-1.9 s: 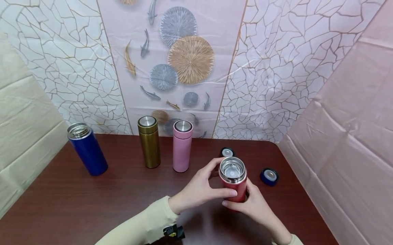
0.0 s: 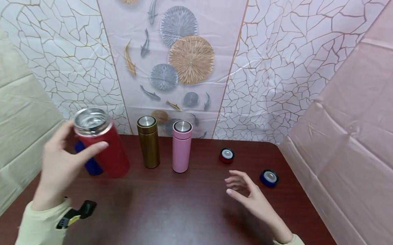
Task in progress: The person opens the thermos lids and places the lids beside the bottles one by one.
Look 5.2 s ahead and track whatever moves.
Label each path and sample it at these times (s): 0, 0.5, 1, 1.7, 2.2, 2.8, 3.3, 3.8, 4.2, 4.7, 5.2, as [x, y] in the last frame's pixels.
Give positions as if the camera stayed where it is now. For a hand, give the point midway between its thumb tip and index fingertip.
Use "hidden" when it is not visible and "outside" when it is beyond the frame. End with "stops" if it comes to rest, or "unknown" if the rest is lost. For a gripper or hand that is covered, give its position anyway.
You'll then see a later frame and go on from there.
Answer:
red thermos bottle: [103, 144] hidden hidden [51, 157] [59, 151] stops
right hand: [232, 181] [236, 178] [238, 177] [238, 178] [238, 177] [238, 176] [239, 173] [237, 174] [234, 178] [232, 180] [231, 181]

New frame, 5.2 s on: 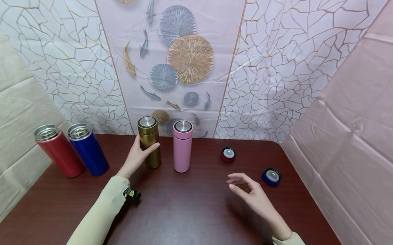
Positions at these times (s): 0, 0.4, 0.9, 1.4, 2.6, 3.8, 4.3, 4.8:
gold thermos bottle: [151, 148] [150, 152] [148, 163] [148, 169] [160, 169] [175, 185] [182, 192] [186, 197]
gold thermos lid: [147, 125] [146, 130] [145, 141] [144, 146] [172, 156] [192, 175] [201, 184] [207, 192]
left hand: [157, 136] [156, 141] [156, 152] [156, 157] [173, 167] [187, 185] [194, 194] [198, 198]

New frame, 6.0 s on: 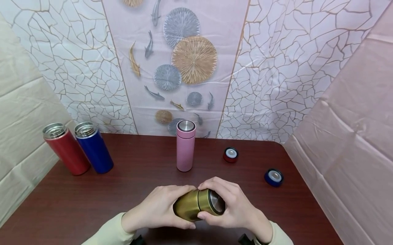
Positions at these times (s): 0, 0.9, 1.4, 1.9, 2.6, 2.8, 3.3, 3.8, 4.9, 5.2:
gold thermos bottle: [188, 205] [180, 204] [180, 202] [179, 202] [176, 205] [176, 206] [174, 204] stops
gold thermos lid: [211, 202] [203, 202] [202, 197] [202, 199] [199, 204] [199, 205] [197, 202] stops
left hand: [200, 207] [192, 205] [191, 205] [190, 204] [187, 208] [187, 208] [186, 206] stops
right hand: [203, 200] [196, 202] [197, 197] [197, 198] [200, 211] [197, 205] [198, 201] [200, 205] stops

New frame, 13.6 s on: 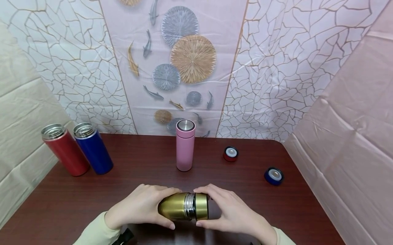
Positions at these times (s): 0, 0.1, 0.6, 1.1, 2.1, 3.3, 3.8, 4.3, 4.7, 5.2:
gold thermos bottle: [174, 206] [174, 206] [175, 205] [173, 206] [170, 200] stops
gold thermos lid: [201, 206] [202, 206] [203, 205] [218, 189] [248, 167] [250, 167] [248, 169] [248, 171] [249, 174] [249, 176]
left hand: [183, 208] [184, 208] [185, 207] [181, 207] [177, 203] stops
right hand: [199, 206] [199, 206] [202, 205] [220, 192] [247, 167] [250, 164] [249, 166] [249, 168] [252, 173] [252, 175]

